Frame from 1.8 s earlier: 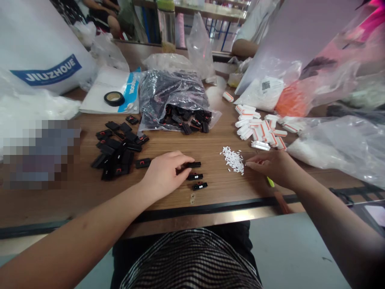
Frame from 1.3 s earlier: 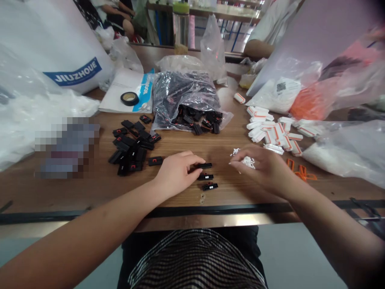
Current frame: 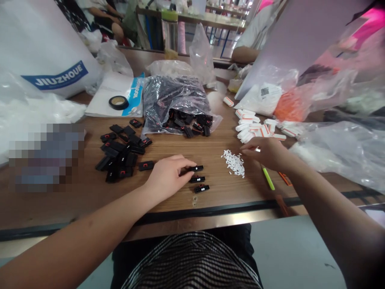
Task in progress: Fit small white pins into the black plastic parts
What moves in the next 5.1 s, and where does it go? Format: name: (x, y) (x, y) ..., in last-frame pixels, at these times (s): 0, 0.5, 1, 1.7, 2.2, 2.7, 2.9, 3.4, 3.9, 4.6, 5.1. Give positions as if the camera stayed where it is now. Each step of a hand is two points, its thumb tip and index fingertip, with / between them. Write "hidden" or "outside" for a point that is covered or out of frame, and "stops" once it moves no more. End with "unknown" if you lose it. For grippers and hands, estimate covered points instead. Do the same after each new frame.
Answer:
black plastic part: hidden hidden hidden hidden hidden (208, 129) (210, 130) (195, 147) (188, 150) (189, 154) (192, 157)
small white pin: hidden (245, 155) (244, 155) (196, 168) (196, 168) (198, 171) (198, 172) hidden hidden hidden hidden
left hand: (192, 172)/(197, 167) (192, 172)/(196, 167) (192, 172)/(197, 167) (191, 173)/(196, 168) (191, 172)/(196, 168) (190, 175)/(197, 171) (189, 175)/(196, 171) (184, 158)/(190, 153) (186, 154)/(189, 148) (186, 159)/(190, 154) (187, 162)/(192, 155)
right hand: (244, 151)/(241, 153) (248, 153)/(246, 157) (246, 153)/(247, 155) (198, 167)/(200, 169) (201, 169)/(197, 172) (207, 134)/(200, 128) (210, 135)/(203, 122) (195, 151)/(193, 146) (192, 151)/(189, 152) (197, 169)/(196, 165) (202, 171)/(195, 167)

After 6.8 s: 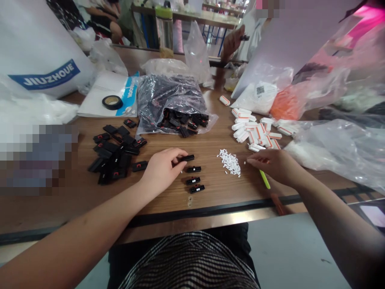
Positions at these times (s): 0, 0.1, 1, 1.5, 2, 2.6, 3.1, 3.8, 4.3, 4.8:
small white pin: (245, 162) (245, 163) (242, 161) (222, 164) (194, 169) stops
left hand: (184, 163)/(187, 157) (184, 164)/(187, 157) (184, 164)/(187, 157) (185, 168)/(186, 163) (190, 173)/(191, 168) (189, 173)/(189, 170) (187, 175)/(188, 172) (183, 157)/(186, 155) (186, 165)/(188, 157) (185, 163)/(188, 159)
right hand: (248, 162)/(247, 163) (247, 162)/(247, 164) (245, 162)/(245, 166) (208, 166)/(209, 170) (197, 168)/(198, 170) (198, 173)/(194, 172) (237, 153)/(238, 157) (238, 153)/(241, 158) (243, 154)/(239, 155) (240, 155)/(241, 158)

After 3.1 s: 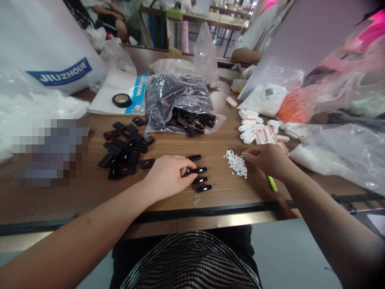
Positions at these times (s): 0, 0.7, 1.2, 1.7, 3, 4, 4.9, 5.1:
small white pin: hidden hidden (245, 155) (245, 157) (195, 158) stops
left hand: (195, 174)/(195, 171) (190, 156)/(193, 154) (193, 164)/(195, 157) (192, 162)/(195, 158) (192, 163)/(192, 160) stops
right hand: (244, 154)/(244, 158) (245, 154)/(248, 159) (250, 155)/(245, 156) (247, 156)/(248, 159) (197, 158)/(198, 162) (248, 158)/(247, 161) stops

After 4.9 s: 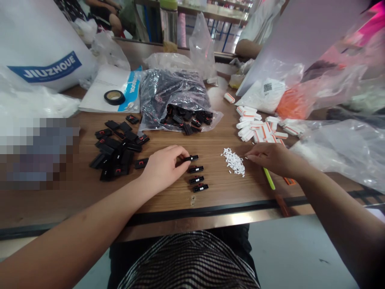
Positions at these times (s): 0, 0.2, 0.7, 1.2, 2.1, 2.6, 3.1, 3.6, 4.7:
green-handled pick tool: (268, 177) (268, 177) (268, 177) (268, 177) (268, 177) (268, 177) (289, 179) (246, 200) (236, 199)
small white pin: (245, 157) (243, 157) (234, 155) (192, 157) (192, 157) (193, 157) (192, 159) (192, 159) hidden
left hand: (187, 162)/(187, 160) (187, 162)/(187, 160) (187, 163)/(187, 160) (187, 163)/(187, 160) (187, 162)/(187, 159) (185, 162)/(187, 159) (183, 166)/(182, 167) (198, 197)/(197, 186) (196, 195)/(195, 192)
right hand: (248, 157)/(246, 158) (248, 157)/(244, 158) (234, 156)/(234, 157) (194, 157)/(195, 158) (194, 159)/(192, 163) (276, 165)/(264, 163) (272, 169)/(271, 170) (222, 173)/(223, 185) (221, 175)/(219, 194)

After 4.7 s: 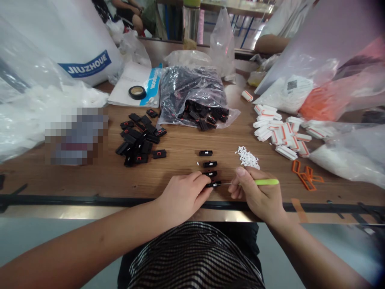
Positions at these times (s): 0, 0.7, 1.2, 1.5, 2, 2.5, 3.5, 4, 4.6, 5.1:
green-handled pick tool: (262, 182) (253, 193) (264, 183) (261, 184) (263, 185) (257, 183) (251, 168) (250, 177) (254, 172) (252, 172)
left hand: (209, 188)/(208, 186) (210, 189)/(209, 187) (210, 189)/(209, 186) (211, 189)/(209, 186) (211, 189)/(209, 186) (211, 190)/(209, 187) (205, 178)/(206, 175) stops
right hand: (236, 170)/(233, 189) (226, 180)/(229, 197) (239, 170)/(233, 190) (237, 172)/(233, 193) (240, 171)/(235, 191) (233, 172)/(232, 192) (228, 158)/(225, 176) (227, 165)/(224, 179) (234, 160)/(228, 178) (232, 161)/(227, 179)

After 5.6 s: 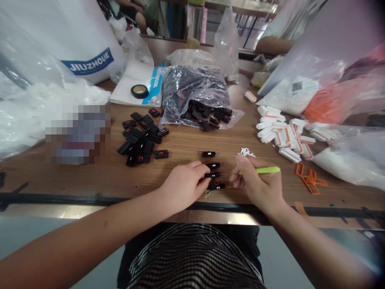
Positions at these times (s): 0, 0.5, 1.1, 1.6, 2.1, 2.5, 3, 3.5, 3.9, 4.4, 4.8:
green-handled pick tool: (263, 170) (257, 161) (256, 166) (254, 172) (256, 173) (258, 172) (257, 171) (259, 171) (257, 171) (253, 173) (260, 170)
left hand: (208, 178)/(209, 177) (208, 169)/(211, 162) (209, 169)/(210, 168) stops
right hand: (237, 156)/(234, 175) (235, 148)/(229, 166) (233, 153)/(229, 170) (231, 159)/(228, 173) (232, 158)/(228, 171) (234, 157)/(228, 172) (234, 157)/(228, 173) (235, 155)/(229, 172) (233, 157)/(228, 173) (230, 159)/(227, 175) (237, 155)/(231, 172)

